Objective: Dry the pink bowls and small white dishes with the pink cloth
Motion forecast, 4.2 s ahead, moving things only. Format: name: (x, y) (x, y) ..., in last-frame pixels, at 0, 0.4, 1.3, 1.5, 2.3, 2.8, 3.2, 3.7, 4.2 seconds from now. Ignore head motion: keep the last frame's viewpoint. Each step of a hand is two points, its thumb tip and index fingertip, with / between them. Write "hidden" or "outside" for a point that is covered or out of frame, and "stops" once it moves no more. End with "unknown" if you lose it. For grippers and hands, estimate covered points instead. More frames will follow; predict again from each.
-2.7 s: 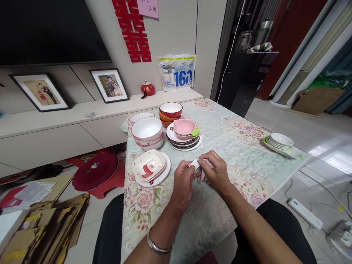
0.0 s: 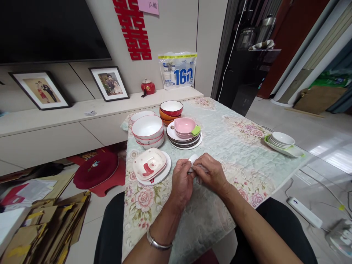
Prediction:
small white dish: (193, 160) (193, 163) (194, 163) (198, 164) (197, 165) (192, 165) (193, 166) (193, 162) (195, 163)
pink cloth: (200, 177) (200, 175) (200, 175) (206, 170) (204, 171) (199, 176) (200, 176) (202, 173) (205, 172)
left hand: (193, 161)/(190, 163) (194, 162)/(190, 164) (197, 162)/(194, 164) (198, 164)/(196, 165) (199, 163)/(198, 167) (200, 167)/(201, 162) (200, 167)/(202, 165) (197, 163)/(197, 159) (196, 163)/(195, 162)
right hand: (196, 165)/(194, 166) (197, 163)/(196, 164) (198, 162)/(196, 163) (201, 157)/(200, 157) (200, 159)/(198, 160) (197, 163)/(194, 163) (198, 161)/(195, 162) (197, 161)/(196, 161) (199, 158)/(199, 159)

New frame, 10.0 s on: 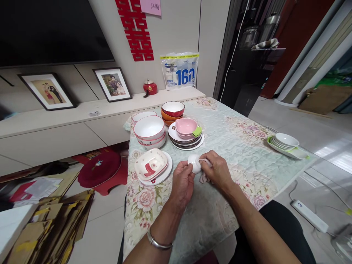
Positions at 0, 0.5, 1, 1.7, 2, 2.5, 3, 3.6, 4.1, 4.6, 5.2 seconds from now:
small white dish: (194, 164) (192, 162) (193, 163) (196, 163) (195, 164) (198, 165) (195, 165) (197, 166) (198, 165) (201, 164) (200, 163)
left hand: (194, 163)/(191, 162) (193, 163)/(190, 162) (194, 163)/(191, 163) (199, 166)/(195, 166) (199, 166)/(196, 166) (199, 165)/(200, 162) (200, 165)/(202, 164) (199, 166)/(202, 165) (198, 166)/(199, 165) stops
right hand: (202, 161)/(200, 162) (201, 163)/(199, 163) (200, 164)/(198, 165) (202, 160)/(199, 160) (202, 162)/(198, 162) (203, 160)/(200, 160) (201, 162)/(197, 162) (204, 160)/(200, 160) (205, 158)/(201, 158) (206, 156)/(204, 157) (207, 155)/(204, 156)

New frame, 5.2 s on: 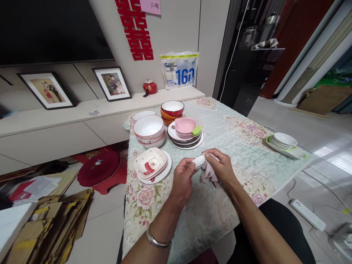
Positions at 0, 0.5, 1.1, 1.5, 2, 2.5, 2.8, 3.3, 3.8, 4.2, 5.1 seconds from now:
small white dish: (199, 161) (198, 164) (197, 163) (195, 162) (195, 163) (193, 165) (197, 163) stops
pink cloth: (208, 172) (206, 173) (206, 171) (205, 171) (204, 172) (201, 175) (206, 172) (205, 173) (205, 173) (209, 175) (206, 174)
right hand: (206, 154)/(203, 155) (203, 158)/(198, 157) (203, 157)/(201, 156) (202, 158)/(200, 158) (201, 159)/(199, 159) (200, 161)/(196, 161) (204, 157)/(200, 157) (202, 159)/(199, 159) (202, 158)/(199, 159) (204, 156)/(202, 158) (202, 157)/(199, 158)

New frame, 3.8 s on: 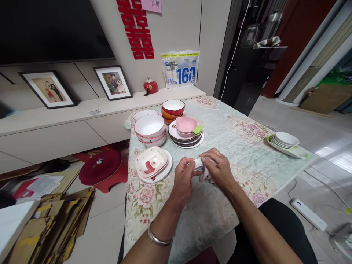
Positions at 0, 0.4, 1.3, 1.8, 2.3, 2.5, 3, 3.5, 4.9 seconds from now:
left hand: (197, 161)/(196, 163) (195, 159)/(194, 161) (196, 160)/(196, 162) (195, 159)/(195, 161) (193, 158)/(192, 161) (194, 159)/(192, 162) (197, 161)/(194, 161) (204, 168)/(208, 169) (199, 162)/(195, 152)

